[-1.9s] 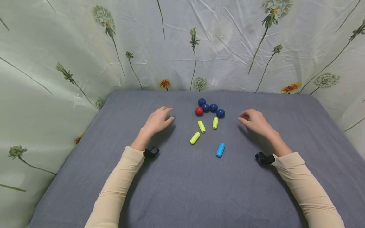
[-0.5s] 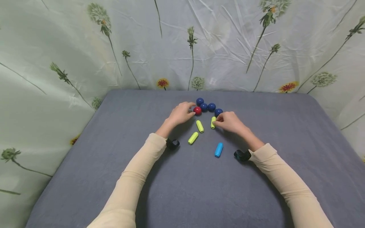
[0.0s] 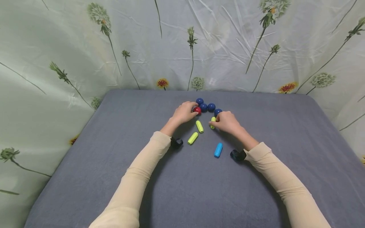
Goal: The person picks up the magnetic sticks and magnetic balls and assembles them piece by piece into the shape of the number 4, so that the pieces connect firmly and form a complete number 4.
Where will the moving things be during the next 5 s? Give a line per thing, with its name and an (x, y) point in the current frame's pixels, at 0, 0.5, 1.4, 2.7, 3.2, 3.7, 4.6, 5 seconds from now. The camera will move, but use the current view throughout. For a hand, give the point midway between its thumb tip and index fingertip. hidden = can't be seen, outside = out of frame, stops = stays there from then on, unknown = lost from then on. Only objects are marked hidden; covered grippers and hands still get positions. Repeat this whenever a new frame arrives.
red magnetic ball: (197, 111) (197, 110) (196, 112) (187, 115) (185, 114) stops
yellow magnetic stick: (213, 122) (214, 121) (208, 119) (197, 116) (195, 114) stops
left hand: (197, 109) (198, 110) (197, 112) (191, 116) (188, 115) stops
right hand: (213, 126) (215, 124) (207, 119) (200, 116) (208, 113) (220, 108) (216, 112) (212, 113)

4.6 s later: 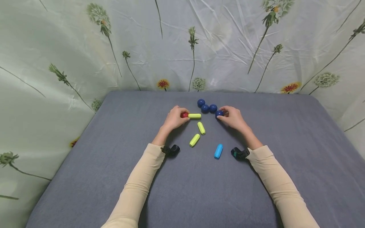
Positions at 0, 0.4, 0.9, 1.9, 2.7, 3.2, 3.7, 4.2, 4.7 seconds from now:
red magnetic ball: (185, 115) (184, 115) (184, 115) (183, 114) (182, 111) (182, 108) stops
yellow magnetic stick: (194, 116) (194, 115) (194, 115) (193, 115) (192, 114) (189, 113) stops
dark blue magnetic ball: (220, 115) (215, 116) (210, 116) (205, 116) (202, 116) (196, 118) (192, 122) stops
left hand: (188, 116) (187, 116) (187, 115) (186, 115) (182, 110) (183, 106) (185, 108) stops
right hand: (218, 114) (213, 115) (207, 116) (203, 115) (203, 116) (199, 118) (196, 122) (196, 128) (195, 129)

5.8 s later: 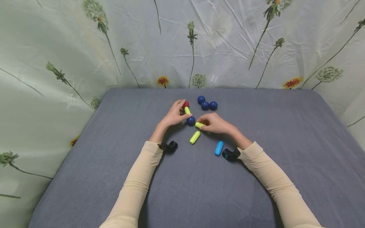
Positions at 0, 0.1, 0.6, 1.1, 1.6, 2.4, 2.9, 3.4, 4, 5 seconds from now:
left hand: (187, 107) (187, 107) (188, 109) (188, 109) (190, 110) (191, 116) (192, 121) stops
right hand: (197, 126) (197, 126) (199, 123) (198, 123) (197, 123) (195, 124) (195, 123) (201, 116) (212, 103) (215, 108)

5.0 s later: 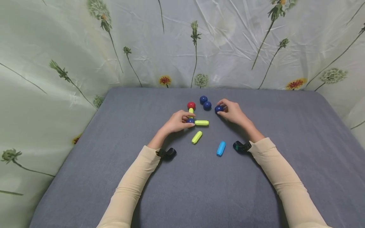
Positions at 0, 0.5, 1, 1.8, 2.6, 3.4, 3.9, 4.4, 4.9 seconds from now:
dark blue magnetic ball: (219, 110) (219, 116) (219, 120) (215, 123) (212, 123) stops
right hand: (217, 109) (217, 115) (216, 120) (211, 123) (209, 124) (212, 120) (207, 124) (197, 137) (194, 141)

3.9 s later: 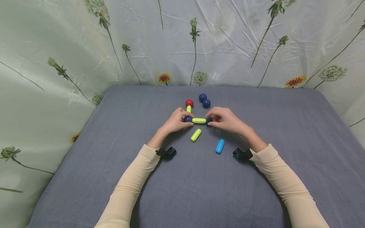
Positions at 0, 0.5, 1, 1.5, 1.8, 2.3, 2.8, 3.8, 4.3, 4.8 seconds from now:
yellow magnetic stick: (196, 135) (196, 135) (196, 136) (198, 136) (197, 135) (198, 131) (201, 120) (214, 108) (213, 110) (212, 110)
right hand: (206, 122) (196, 134) (194, 139) (194, 138) (194, 138) (195, 132) (199, 121) (213, 106) (213, 108) (211, 108)

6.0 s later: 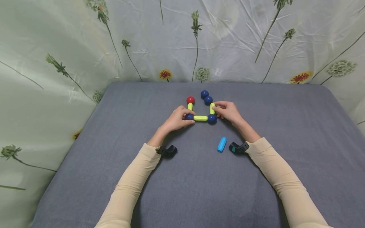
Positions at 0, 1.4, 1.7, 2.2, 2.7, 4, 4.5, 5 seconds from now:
right hand: (212, 106) (210, 97) (207, 98) (209, 99) (214, 96) stops

